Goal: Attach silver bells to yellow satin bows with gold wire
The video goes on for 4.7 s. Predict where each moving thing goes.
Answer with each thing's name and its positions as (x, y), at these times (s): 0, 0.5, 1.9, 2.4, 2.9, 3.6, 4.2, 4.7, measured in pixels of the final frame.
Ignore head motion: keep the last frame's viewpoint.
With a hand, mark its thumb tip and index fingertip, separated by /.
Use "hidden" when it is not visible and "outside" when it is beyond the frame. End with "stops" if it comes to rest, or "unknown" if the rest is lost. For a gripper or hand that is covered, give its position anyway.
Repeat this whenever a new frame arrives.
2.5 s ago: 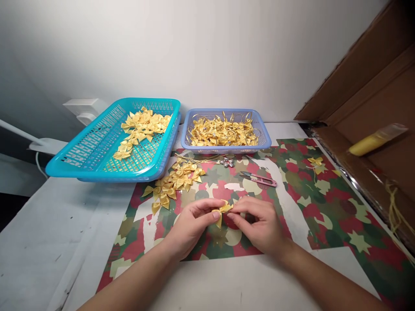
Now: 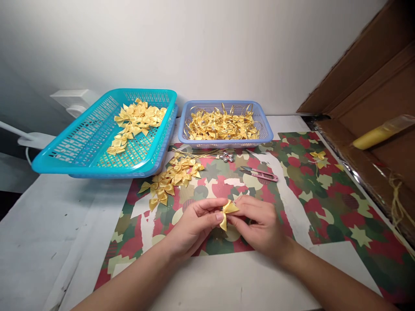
yellow satin bow: (227, 213) (226, 211) (221, 207) (216, 205) (217, 204) (225, 207) (243, 218) (237, 215)
small silver bell: (220, 157) (220, 157) (220, 157) (220, 157) (228, 167) (240, 181) (237, 186) (235, 193)
thin gold wire: hidden hidden (232, 205) (228, 202) (229, 204) (235, 196) (240, 189) (236, 196)
left hand: (226, 216)/(228, 203) (226, 213)/(226, 202) (217, 209)/(226, 201) (203, 193)/(208, 186) (228, 161)/(226, 161) (236, 190)/(239, 182) (235, 187)/(236, 185) (232, 189)/(240, 191)
right hand: (231, 212)/(223, 219) (230, 208)/(230, 220) (242, 194)/(240, 199) (230, 202)/(229, 202) (230, 200)/(231, 195) (241, 186)/(245, 190) (244, 192)/(247, 193) (238, 203)/(242, 204)

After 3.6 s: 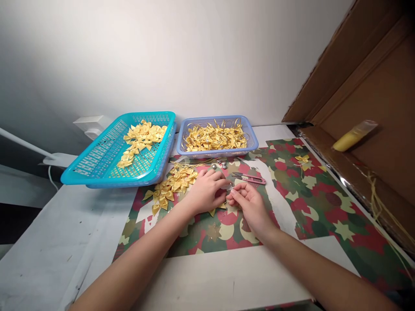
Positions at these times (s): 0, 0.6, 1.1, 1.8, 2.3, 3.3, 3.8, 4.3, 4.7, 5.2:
yellow satin bow: (217, 208) (232, 216) (226, 213) (227, 216) (225, 213) (224, 207) (222, 205) stops
small silver bell: (230, 185) (224, 188) (220, 192) (219, 204) (220, 209) (220, 202) (217, 205) (214, 207) (216, 207) (218, 209)
left hand: (229, 193)/(231, 187) (224, 190)/(227, 188) (221, 191)/(229, 193) (220, 197)/(227, 192) (221, 200)/(223, 204) (229, 209)/(225, 210) (221, 199)/(222, 204) (214, 207)/(219, 210) (220, 203)/(217, 202) (219, 208)/(216, 206)
right hand: (230, 188)/(235, 192) (232, 193)/(236, 194) (227, 202)/(231, 203) (224, 204)/(227, 196) (223, 205)/(220, 202) (232, 199)/(228, 202) (232, 205)/(229, 210) (223, 224)/(217, 228) (232, 203)/(231, 216) (228, 209)/(233, 222)

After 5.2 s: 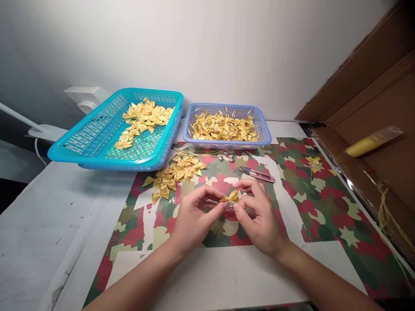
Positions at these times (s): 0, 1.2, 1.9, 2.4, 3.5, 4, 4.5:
yellow satin bow: (231, 198) (233, 200) (233, 204) (231, 206) (235, 210) stops
small silver bell: (231, 206) hidden hidden hidden (231, 209) (231, 213) (231, 216)
thin gold wire: hidden hidden hidden hidden (245, 200) (249, 193) (247, 195)
left hand: (227, 203)/(224, 201) (225, 211)/(231, 222) (225, 212)/(227, 222) (224, 214)/(231, 227) (233, 206)/(235, 200) (240, 221)/(234, 204) (241, 221)/(239, 214)
right hand: (236, 205)/(241, 219) (236, 205)/(242, 219) (233, 210)/(238, 203) (233, 201)/(231, 208) (257, 178)/(255, 186) (258, 177)/(257, 184) (253, 179)/(253, 185)

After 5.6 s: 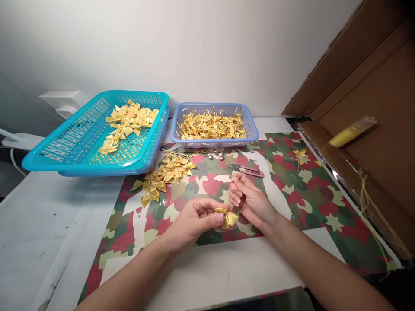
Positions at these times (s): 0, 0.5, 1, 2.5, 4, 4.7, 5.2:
yellow satin bow: (226, 218) (226, 208) (226, 201) hidden (214, 206) stops
small silver bell: (224, 217) (224, 211) (224, 207) hidden hidden hidden hidden
thin gold wire: hidden (221, 189) (217, 189) hidden (210, 186) (210, 185) (210, 190)
left hand: (226, 217)/(229, 213) (221, 218)/(219, 225) (214, 210)/(219, 206) (223, 215)/(228, 212) (204, 189)/(202, 196) (199, 187)/(202, 198) (204, 187)/(213, 187)
right hand: (234, 177)/(236, 182) (219, 176)/(220, 183) (211, 172)/(211, 178) unknown

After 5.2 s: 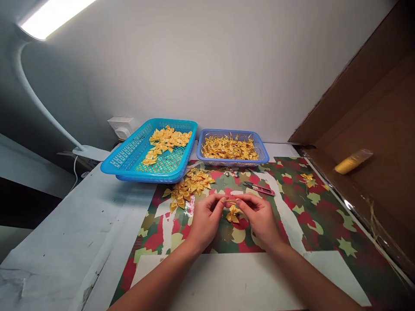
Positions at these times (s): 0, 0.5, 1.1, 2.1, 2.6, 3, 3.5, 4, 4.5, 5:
thin gold wire: (231, 200) (228, 201) (234, 207) (235, 212) (233, 212) (235, 211) (240, 217) stops
left hand: (226, 197)/(232, 198) (221, 197)/(225, 193) (231, 205)/(233, 203) (233, 206)/(233, 206) (234, 205)/(235, 207) (235, 205)/(234, 208) (236, 209)/(235, 209) stops
right hand: (235, 200)/(232, 198) (236, 205)/(233, 202) (237, 205)/(239, 207) stops

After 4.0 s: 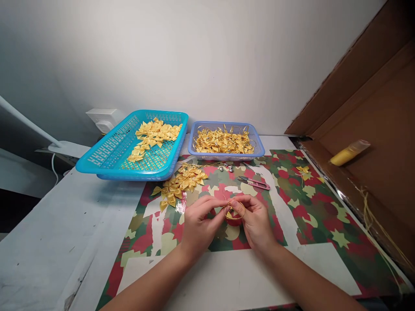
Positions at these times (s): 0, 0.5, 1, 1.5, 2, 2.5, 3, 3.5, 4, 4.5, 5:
right hand: (232, 201)/(233, 202) (232, 201)/(233, 202) (232, 202)/(233, 204) (232, 202)/(233, 203) (232, 202)/(234, 203) (231, 203)/(234, 204) (233, 201)/(232, 206) (230, 204)/(232, 213) (231, 206)/(233, 218) (233, 205)/(233, 217) (230, 210)/(237, 221)

